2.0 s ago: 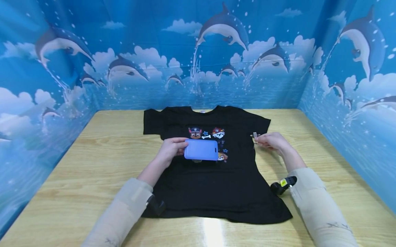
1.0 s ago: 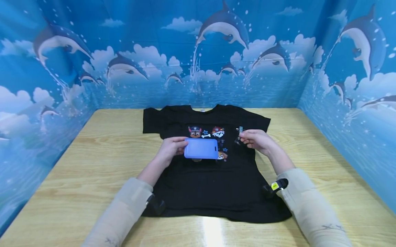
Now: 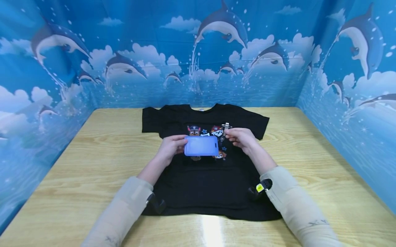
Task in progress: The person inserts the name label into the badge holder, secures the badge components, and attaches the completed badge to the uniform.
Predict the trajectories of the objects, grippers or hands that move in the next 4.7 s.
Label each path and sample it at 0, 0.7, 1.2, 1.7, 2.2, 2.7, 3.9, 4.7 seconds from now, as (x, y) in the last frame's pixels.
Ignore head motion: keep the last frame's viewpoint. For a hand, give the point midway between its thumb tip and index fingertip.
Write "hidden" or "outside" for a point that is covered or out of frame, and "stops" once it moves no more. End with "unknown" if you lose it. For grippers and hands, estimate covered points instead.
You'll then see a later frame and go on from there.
blue badge holder: (202, 146) (200, 142) (199, 140) (199, 140) (199, 139) (199, 140) (200, 142) (211, 139)
metal badge clip: (226, 128) (224, 128) (224, 130) (223, 130) (222, 130) (221, 131) (219, 127) (214, 121)
right hand: (225, 131) (221, 131) (220, 133) (220, 133) (219, 133) (217, 133) (216, 129) (212, 125)

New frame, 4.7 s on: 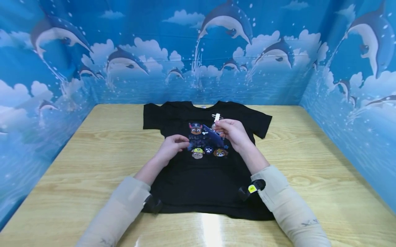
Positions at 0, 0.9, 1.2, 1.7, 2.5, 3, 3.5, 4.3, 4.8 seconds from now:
blue badge holder: (214, 137) (207, 149) stops
metal badge clip: (217, 119) (211, 122) (208, 123) (207, 123) (210, 124) (210, 123) stops
left hand: (188, 142) (207, 134) (209, 135) (209, 135) (211, 135) (211, 133) stops
right hand: (215, 123) (211, 126) (209, 127) (208, 126) (209, 124) (209, 122) stops

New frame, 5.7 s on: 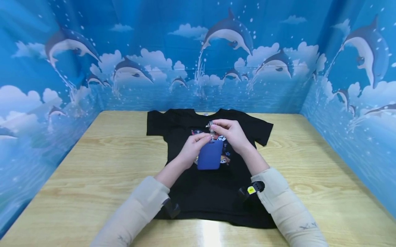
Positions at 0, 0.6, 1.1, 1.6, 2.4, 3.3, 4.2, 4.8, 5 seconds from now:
blue badge holder: (210, 155) (207, 155) (204, 155) (204, 153) (213, 158) (210, 161) (208, 158) (207, 147) (209, 151)
left hand: (212, 136) (213, 137) (212, 138) (207, 134) (209, 140) (211, 144) (209, 141) (205, 131) (205, 128)
right hand: (210, 125) (209, 128) (209, 129) (210, 127) (211, 129) stops

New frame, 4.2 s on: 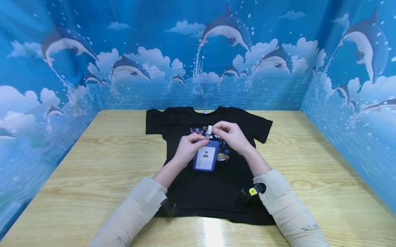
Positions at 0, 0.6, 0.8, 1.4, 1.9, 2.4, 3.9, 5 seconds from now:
blue badge holder: (206, 156) (205, 145) (208, 149) (207, 149) stops
left hand: (207, 140) (203, 129) (203, 127) (206, 129) stops

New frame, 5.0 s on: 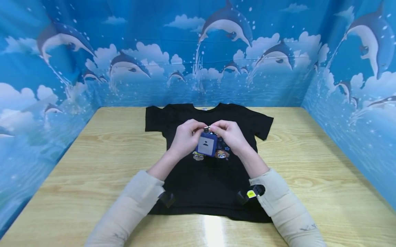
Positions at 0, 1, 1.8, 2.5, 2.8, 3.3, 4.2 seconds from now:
blue badge holder: (206, 144) (205, 143) (205, 143) (206, 143) (205, 142) (203, 143) (198, 141)
metal badge clip: (207, 129) (206, 130) (205, 128) (205, 129) (204, 129) (202, 126) (199, 124)
left hand: (205, 128) (203, 128) (202, 124) (201, 126) (200, 127) (198, 122) (196, 118)
right hand: (210, 127) (209, 129) (209, 125) (208, 126) (208, 127) (206, 126) (203, 123)

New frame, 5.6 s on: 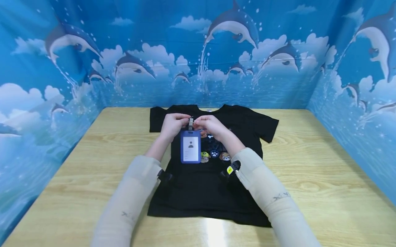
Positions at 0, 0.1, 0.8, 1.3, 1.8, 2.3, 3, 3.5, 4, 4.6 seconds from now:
metal badge clip: (191, 123) (190, 122) (185, 124) stops
left hand: (188, 117) (188, 118) (181, 121) (180, 122) stops

